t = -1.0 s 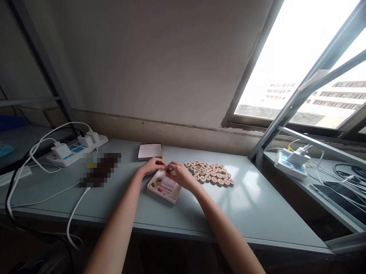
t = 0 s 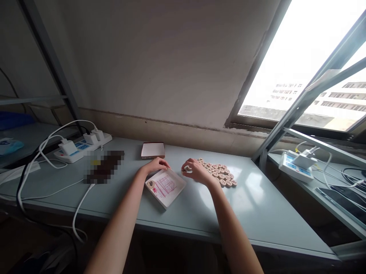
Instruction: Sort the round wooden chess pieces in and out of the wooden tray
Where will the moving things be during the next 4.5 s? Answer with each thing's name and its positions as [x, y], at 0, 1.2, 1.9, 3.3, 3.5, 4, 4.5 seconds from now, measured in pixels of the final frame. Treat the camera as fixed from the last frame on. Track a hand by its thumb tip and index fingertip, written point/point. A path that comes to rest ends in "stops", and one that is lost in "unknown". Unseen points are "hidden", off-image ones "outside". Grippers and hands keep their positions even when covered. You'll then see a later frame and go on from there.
round wooden chess piece: [151, 183] [191, 174] hidden hidden hidden hidden hidden
left hand: [167, 170]/[170, 170] [165, 166]/[167, 166] [165, 165]/[166, 164] [171, 157]/[171, 156] [172, 168]/[172, 162] [167, 171]/[171, 164] [167, 166]/[168, 166]
right hand: [184, 172]/[183, 170] [191, 178]/[188, 175] [172, 182]/[170, 181] [178, 175]/[177, 171] [176, 178]/[174, 172] [193, 176]/[192, 173] [190, 175]/[193, 174]

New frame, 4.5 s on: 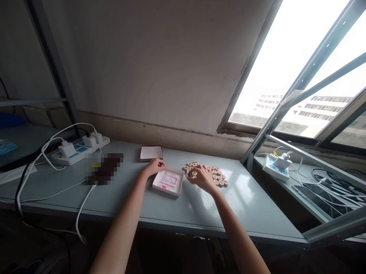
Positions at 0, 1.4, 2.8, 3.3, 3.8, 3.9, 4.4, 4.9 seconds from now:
shallow square tray: [168, 181] [170, 184] [170, 184] [171, 183] [174, 181] stops
round wooden chess piece: [189, 174] [165, 168] [165, 168] [165, 171] hidden hidden hidden hidden
round wooden chess piece: hidden [187, 170] [172, 171] stops
round wooden chess piece: hidden hidden hidden [190, 165] [184, 170] [184, 170] stops
left hand: [166, 167]/[166, 168] [170, 172]/[169, 170] [172, 173]/[170, 170] [170, 169]/[169, 169] [170, 168]/[169, 168] stops
right hand: [188, 176]/[189, 175] [185, 170]/[185, 169] [175, 175]/[176, 171] [191, 168]/[192, 169] [183, 171]/[184, 169] [182, 172]/[183, 170] [186, 170]/[185, 169] [188, 175]/[187, 172]

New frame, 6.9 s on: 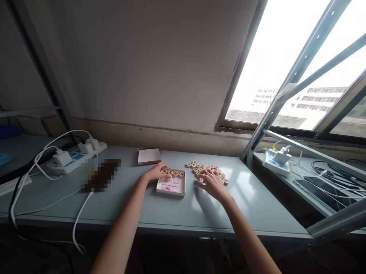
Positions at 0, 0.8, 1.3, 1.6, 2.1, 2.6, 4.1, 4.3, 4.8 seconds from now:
round wooden chess piece: [200, 180] [174, 178] [173, 177] [173, 178] hidden hidden hidden hidden hidden
round wooden chess piece: hidden hidden [198, 173] [199, 177] [182, 180] [175, 178] [175, 178] [175, 178] hidden
round wooden chess piece: hidden hidden hidden hidden hidden [191, 167] [182, 177] stops
round wooden chess piece: hidden hidden hidden hidden hidden hidden [188, 166] [190, 168] [168, 183]
left hand: [170, 177]/[169, 170] [171, 176]/[169, 170] [175, 177]/[171, 169] [175, 178]/[172, 170] [175, 178]/[172, 169] [171, 170]/[170, 170] [167, 168]/[166, 169] stops
right hand: [196, 180]/[195, 177] [174, 179]/[175, 178] [195, 172]/[194, 171] [199, 176]/[199, 176] [180, 180]/[181, 178] [191, 170]/[190, 169] [188, 166]/[186, 163] [191, 168]/[189, 168] [169, 185]/[168, 183]

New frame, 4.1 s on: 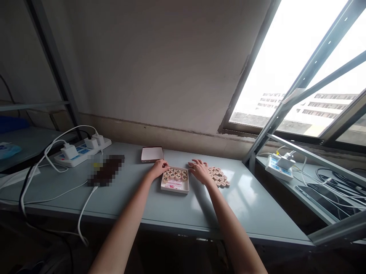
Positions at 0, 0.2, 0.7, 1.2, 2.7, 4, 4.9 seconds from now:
round wooden chess piece: [190, 167] [192, 168] [171, 182] [165, 180] stops
round wooden chess piece: hidden hidden hidden hidden [202, 174] [177, 181] [177, 181]
right hand: [191, 167]/[189, 163] [193, 169]/[191, 168] [172, 184]/[171, 181] [186, 170]/[183, 168] [201, 172]/[200, 171] [189, 177]/[186, 174] [199, 179]/[198, 175]

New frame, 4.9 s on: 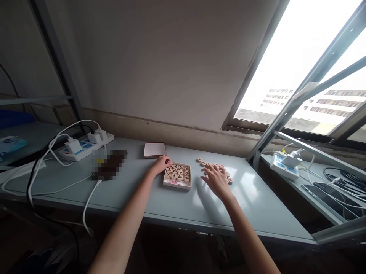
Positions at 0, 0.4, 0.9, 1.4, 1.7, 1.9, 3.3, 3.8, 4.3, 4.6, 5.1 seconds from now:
round wooden chess piece: hidden [201, 181] [169, 179] stops
round wooden chess piece: hidden hidden hidden hidden [208, 174] [201, 179] [173, 181] stops
round wooden chess piece: hidden hidden hidden hidden hidden hidden [201, 162] [184, 180] [180, 182] stops
round wooden chess piece: [199, 160] [199, 160] [199, 160] [199, 160] [199, 160] [199, 160] [199, 160] [199, 160] [199, 160] [199, 161] [191, 172]
right hand: [202, 175]/[201, 172] [202, 180]/[203, 179] [171, 179]/[167, 177] [178, 175]/[176, 176] [209, 176]/[204, 172] [205, 179]/[200, 177] [205, 168]/[199, 165] [185, 182]/[183, 180] [184, 176]/[182, 177] [197, 165]/[197, 157] [192, 175]/[191, 171]

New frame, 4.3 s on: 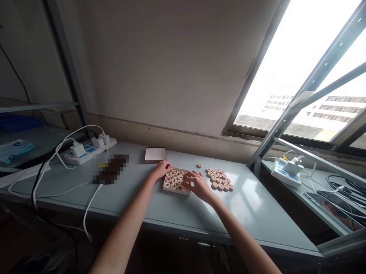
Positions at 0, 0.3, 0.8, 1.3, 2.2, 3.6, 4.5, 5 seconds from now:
round wooden chess piece: [200, 165] [199, 166] [191, 177] [186, 187] stops
round wooden chess piece: hidden hidden hidden hidden [213, 185] [206, 182] [196, 184] [194, 178]
right hand: [184, 181]/[182, 182] [197, 170]/[197, 162] [192, 180]/[191, 176] [187, 188]/[186, 188] [216, 187]/[212, 186] [207, 180]/[206, 182] [197, 189]/[190, 184] [192, 179]/[191, 176]

